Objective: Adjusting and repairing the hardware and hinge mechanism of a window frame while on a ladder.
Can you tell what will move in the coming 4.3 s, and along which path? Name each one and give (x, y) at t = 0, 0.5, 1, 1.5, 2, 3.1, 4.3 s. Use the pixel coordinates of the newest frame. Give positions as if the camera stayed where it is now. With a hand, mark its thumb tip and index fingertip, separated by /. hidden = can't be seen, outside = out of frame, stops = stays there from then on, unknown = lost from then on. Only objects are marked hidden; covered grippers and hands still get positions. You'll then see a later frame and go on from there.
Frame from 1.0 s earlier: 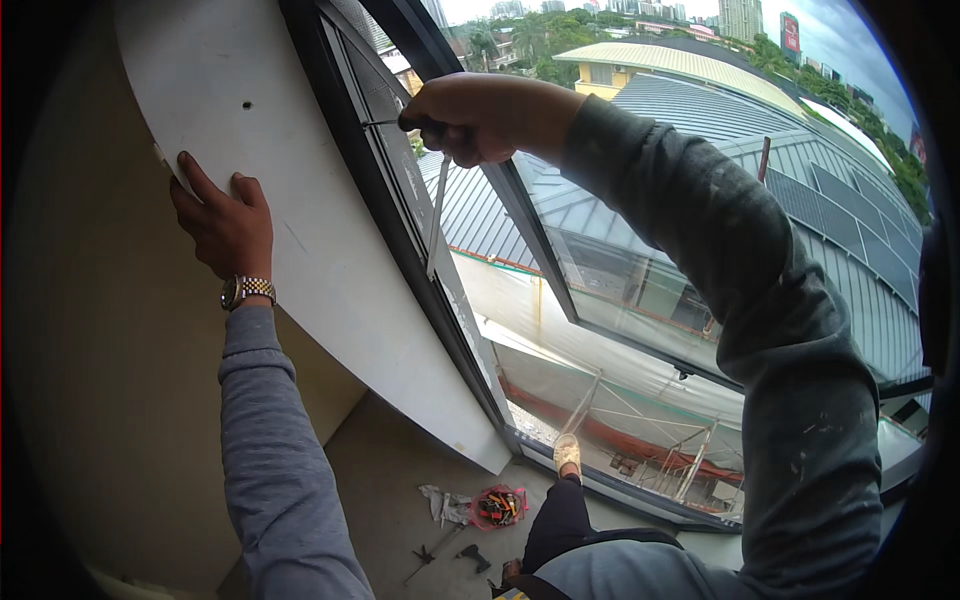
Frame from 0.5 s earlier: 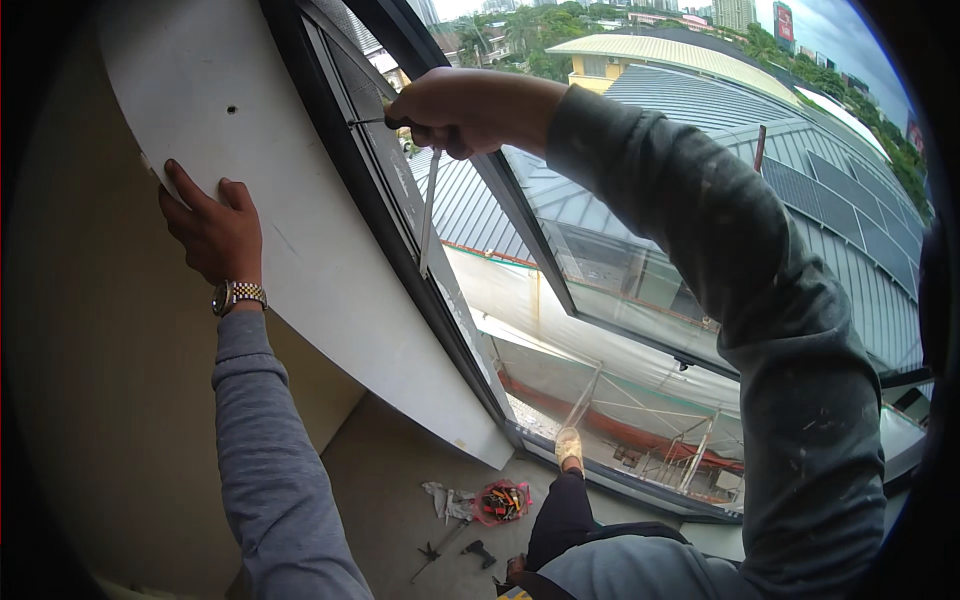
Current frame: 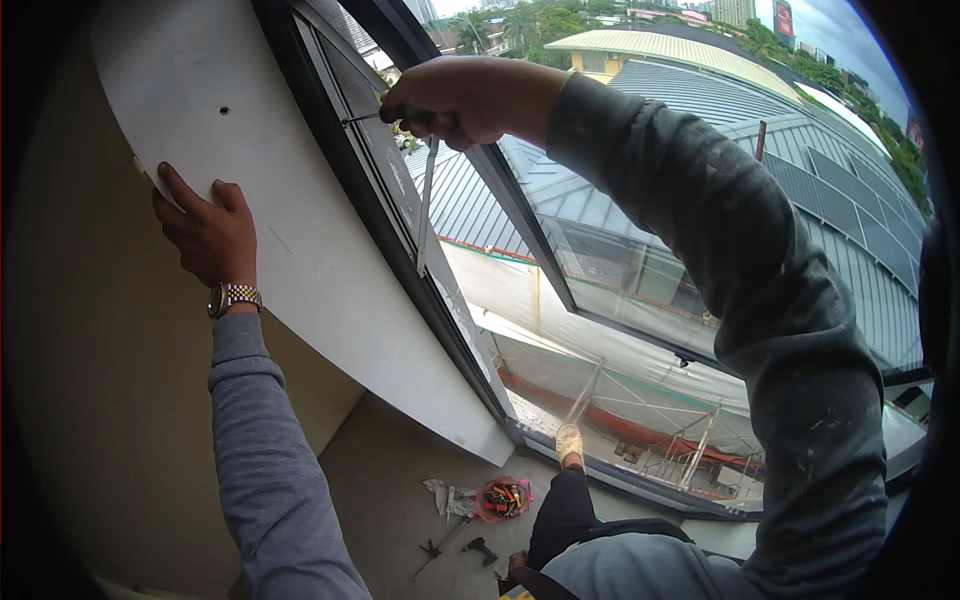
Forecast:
green and black screwdriver: (386, 112) (379, 121) (375, 123) (373, 131) (380, 123) stops
right hand: (388, 104)/(399, 121) (393, 128)/(407, 140) (396, 124)/(408, 133) (398, 145)/(393, 120) (414, 124)/(419, 120) (416, 126)/(420, 123) (388, 126)/(416, 136)

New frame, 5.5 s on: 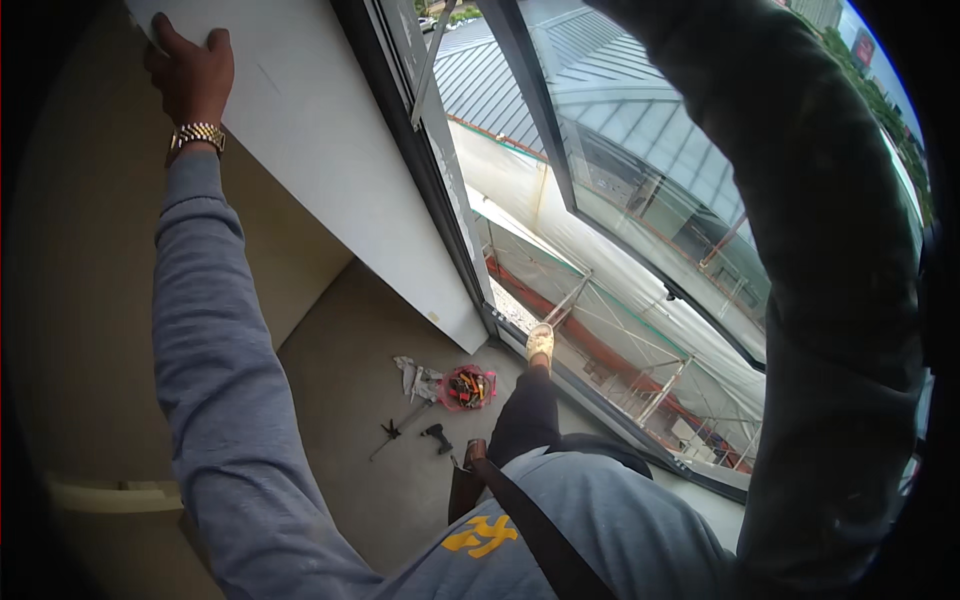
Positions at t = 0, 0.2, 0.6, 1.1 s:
green and black screwdriver: hidden hidden (536, 418) (450, 472)
left hand: (214, 31)/(164, 23) (277, 113)/(241, 78) (509, 451)/(505, 452) (456, 477)/(460, 486)
right hand: outside (485, 39)/(527, 58) (567, 411)/(569, 390) (696, 491)/(700, 489)

